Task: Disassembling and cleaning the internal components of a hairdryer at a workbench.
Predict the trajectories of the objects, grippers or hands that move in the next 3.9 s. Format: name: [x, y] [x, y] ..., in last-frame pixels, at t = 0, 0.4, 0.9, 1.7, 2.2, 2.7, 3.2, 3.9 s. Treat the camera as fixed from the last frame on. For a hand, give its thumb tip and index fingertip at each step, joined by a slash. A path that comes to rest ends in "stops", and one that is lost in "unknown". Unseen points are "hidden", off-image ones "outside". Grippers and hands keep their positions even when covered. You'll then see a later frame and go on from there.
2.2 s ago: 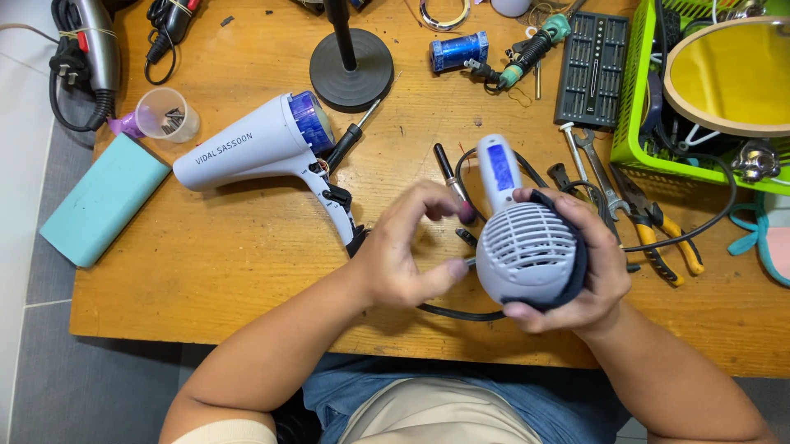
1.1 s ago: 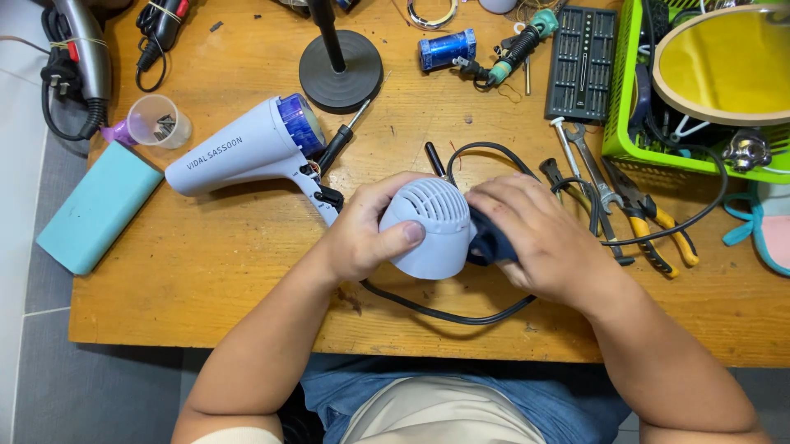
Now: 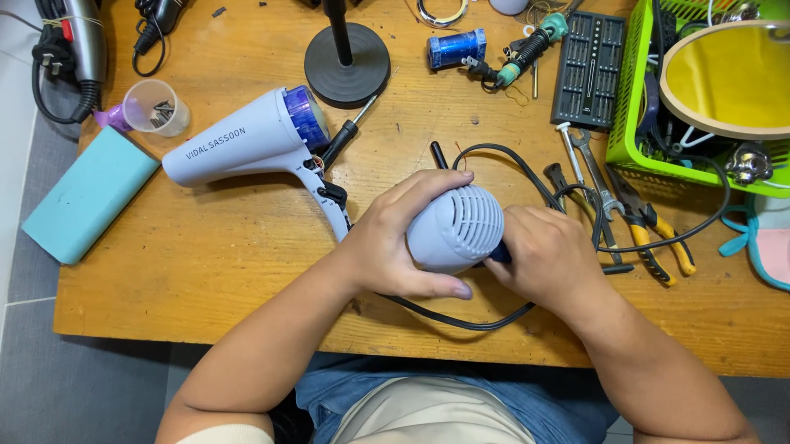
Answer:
lavender hairdryer rear cover with grille: [457, 229] [429, 197] [432, 204] [423, 203] [429, 198] [430, 200] [431, 194] [440, 192]
dark blue cleaning cloth: [501, 253] [495, 231] [496, 243] [532, 253] [501, 233] [510, 242] [507, 237] [525, 268]
left hand: [468, 289]/[470, 175] [444, 222]/[424, 136] [447, 231]/[430, 143] [418, 233]/[405, 134] [429, 186]/[420, 153] [422, 170]/[417, 159] [428, 180]/[420, 148] [448, 247]/[415, 123]
right hand: [477, 251]/[501, 229] [499, 236]/[496, 207] [500, 242]/[490, 213] [540, 186]/[519, 214] [500, 234]/[503, 199] [511, 214]/[508, 199] [521, 211]/[501, 195] [512, 253]/[490, 230]

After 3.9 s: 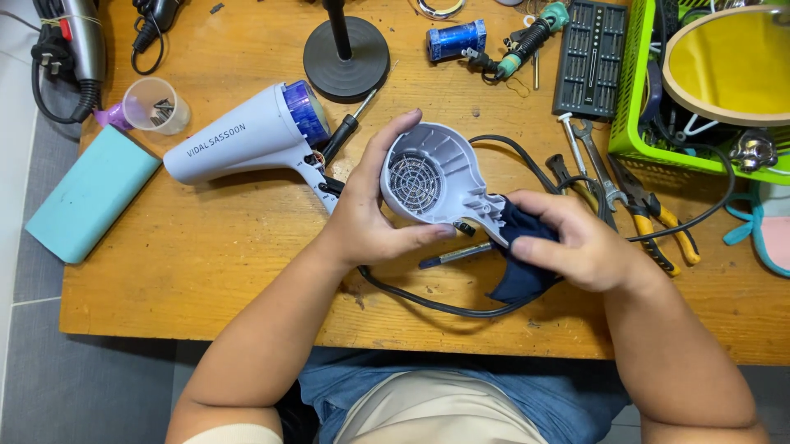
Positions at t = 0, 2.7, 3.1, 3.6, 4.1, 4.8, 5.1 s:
lavender hairdryer rear cover with grille: [438, 183] [443, 167] [446, 191] [453, 202] [454, 207] [460, 237] [429, 202]
dark blue cleaning cloth: [525, 257] [509, 250] [548, 281] [529, 291] [515, 271] [515, 245] [469, 229]
right hand: [512, 242]/[489, 220] [477, 249]/[483, 237] [503, 221]/[512, 263] [505, 217]/[520, 242] [478, 252]/[501, 214] [527, 230]/[544, 222] [490, 255]/[463, 226]

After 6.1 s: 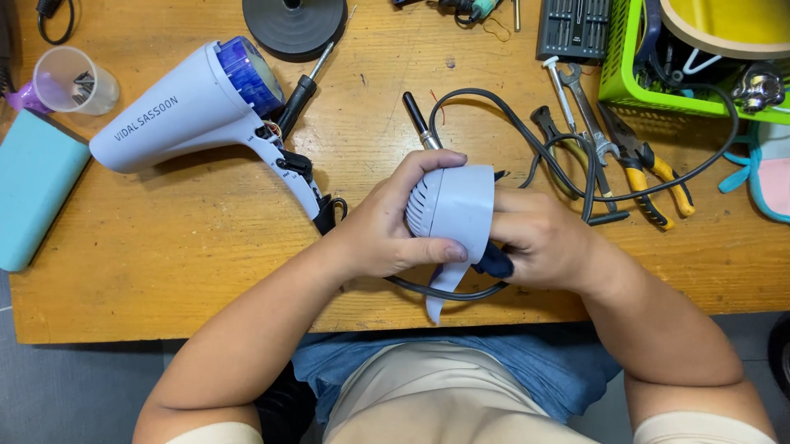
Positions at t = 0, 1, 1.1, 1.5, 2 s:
lavender hairdryer rear cover with grille: [452, 217] [449, 221] [431, 199] [384, 118] [473, 75]
dark blue cleaning cloth: [494, 257] [482, 271] [488, 228] [501, 103] [547, 87]
left hand: [464, 257]/[458, 162] [454, 266]/[446, 164] [434, 236]/[423, 138] [352, 155]/[338, 61] [290, 137]/[281, 166]
right hand: [459, 245]/[474, 246] [456, 250]/[470, 252] [478, 228]/[493, 222] [530, 132]/[521, 100] [484, 178]/[494, 143]

